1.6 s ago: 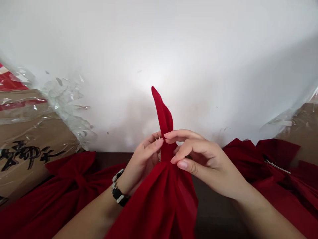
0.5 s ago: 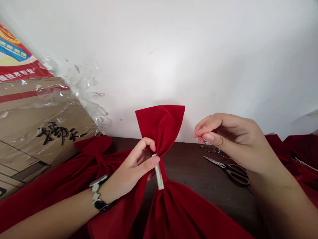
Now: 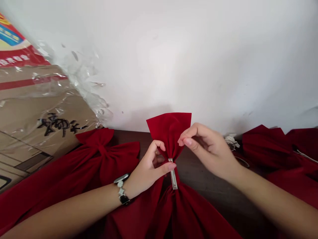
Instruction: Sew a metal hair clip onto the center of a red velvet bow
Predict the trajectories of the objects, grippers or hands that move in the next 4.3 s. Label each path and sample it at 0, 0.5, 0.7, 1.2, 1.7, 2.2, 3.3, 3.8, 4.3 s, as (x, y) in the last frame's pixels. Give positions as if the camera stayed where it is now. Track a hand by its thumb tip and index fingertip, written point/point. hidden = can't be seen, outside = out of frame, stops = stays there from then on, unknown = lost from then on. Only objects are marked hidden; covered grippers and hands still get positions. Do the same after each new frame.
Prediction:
red velvet bow with metal hair clip: (172, 176) (182, 171) (182, 171) (181, 174) (181, 174) (183, 175) (184, 180) (183, 183) (184, 189)
sewing needle with red thread: (182, 141) (192, 160) (193, 162) (198, 154) (199, 152) (198, 153) (198, 155) (197, 157) (187, 174)
left hand: (176, 163)/(165, 154) (185, 161)/(175, 148) (184, 161)/(175, 148) (187, 164)/(173, 138) (186, 162)/(176, 141) (187, 165)/(172, 139) (189, 172)/(185, 150) (183, 158)/(182, 161) (191, 171)/(180, 173)
right hand: (185, 141)/(184, 146) (195, 162)/(193, 164) (196, 163)/(193, 165) (201, 154)/(200, 159) (201, 151)/(201, 156) (199, 153)/(199, 157) (199, 155)/(197, 159) (198, 157)/(194, 159) (192, 177)/(187, 177)

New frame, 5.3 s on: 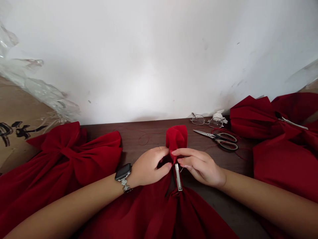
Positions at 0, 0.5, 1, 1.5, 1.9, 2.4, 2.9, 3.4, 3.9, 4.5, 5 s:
red velvet bow with metal hair clip: (175, 179) (166, 167) (166, 173) (164, 177) (167, 179) (166, 183) (162, 187) (162, 190) (172, 183) stops
sewing needle with red thread: (181, 169) (188, 151) (185, 158) (186, 167) (187, 168) (185, 168) (184, 168) (181, 169) (185, 149) (176, 157) (178, 159)
left hand: (171, 163)/(173, 163) (164, 146)/(159, 151) (159, 152)/(158, 144) (168, 149)/(166, 145) (165, 146)/(163, 150) (169, 154)/(164, 153) (169, 149)/(171, 144) (166, 144)/(173, 151) (173, 158)/(174, 150) (170, 154)/(171, 148) (172, 155)/(171, 146)
right hand: (184, 164)/(179, 167) (190, 149)/(187, 152) (186, 155)/(185, 159) (186, 162)/(183, 165) (187, 164)/(185, 166) (185, 162)/(183, 166) (184, 165)/(181, 168) (181, 165)/(179, 169) (185, 152)/(186, 157) (179, 159)/(180, 168) (179, 160)/(178, 163)

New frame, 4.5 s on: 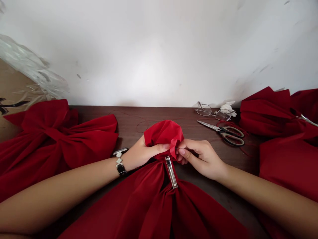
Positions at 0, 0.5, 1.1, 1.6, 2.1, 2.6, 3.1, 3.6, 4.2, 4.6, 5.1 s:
red velvet bow with metal hair clip: (170, 174) (170, 173) (173, 181) (181, 192) (183, 190) (175, 166) (174, 164) (174, 164) (175, 169) (175, 168) (177, 169)
left hand: (172, 144)/(172, 137) (173, 146)/(173, 136) (177, 148)/(177, 137) (161, 161)/(149, 167) (196, 215)/(194, 204) (187, 163)/(185, 153) (184, 165)/(184, 158) (186, 167)/(186, 159) (184, 170)/(191, 164) (182, 169)/(194, 162) (181, 165)/(198, 161)
right hand: (180, 151)/(180, 160) (180, 151)/(178, 154) (178, 161)/(184, 165) (185, 164)/(189, 163) (186, 156)/(194, 154) (192, 144)/(202, 151) (190, 150)/(194, 151) (194, 147)/(198, 154) (193, 149)/(197, 158) (195, 148)/(193, 156) (193, 148)/(197, 156)

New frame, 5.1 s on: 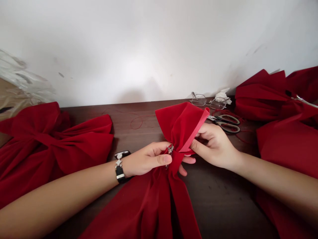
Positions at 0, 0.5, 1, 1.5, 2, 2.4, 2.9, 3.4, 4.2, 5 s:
red velvet bow with metal hair clip: (171, 162) (170, 161) (169, 160) (169, 162) (169, 164) (169, 163) (170, 165) (168, 164) (166, 159) (161, 152)
sewing needle with red thread: hidden (187, 143) (185, 142) (186, 144) (186, 146) (186, 144) (187, 148) (189, 149) hidden (176, 137)
left hand: (174, 158)/(192, 152) (172, 156)/(193, 158) (171, 155)/(191, 155) (171, 157)/(192, 157) (172, 158)/(191, 161) (171, 158)/(190, 156) (173, 162)/(190, 159) (178, 164)/(184, 160) (179, 157)/(175, 144) (174, 145)/(171, 137)
right hand: (186, 139)/(190, 148) (186, 141)/(186, 148) (186, 141)/(188, 148) (187, 142)/(186, 149) (189, 144)/(188, 151) (189, 143)/(189, 151) (189, 146)/(190, 154) (187, 144)/(190, 152) (186, 143)/(189, 154) (174, 135)/(175, 139)

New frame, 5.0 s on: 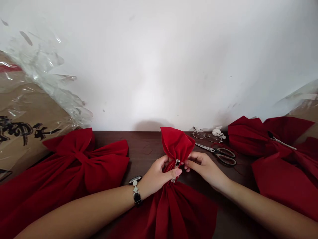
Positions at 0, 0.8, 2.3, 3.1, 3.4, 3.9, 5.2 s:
sewing needle with red thread: (183, 163) (180, 167) hidden hidden (217, 139) (173, 143) hidden
left hand: (183, 169)/(180, 164) (186, 174)/(182, 161) (179, 165)/(172, 167) (172, 146)/(171, 156) (175, 142)/(176, 151) (172, 136)/(173, 146) (173, 167)/(170, 169)
right hand: (182, 161)/(182, 165) (185, 168)/(181, 164) unknown

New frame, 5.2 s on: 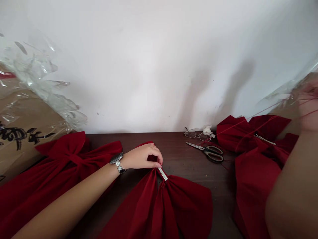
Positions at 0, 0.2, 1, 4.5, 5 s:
red velvet bow with metal hair clip: (161, 176) (160, 176) (150, 174) (133, 140) (134, 139)
left hand: (163, 165)/(161, 168) (162, 166)/(160, 169) (153, 139)/(151, 145) (132, 127)/(134, 129) (137, 132)/(137, 128)

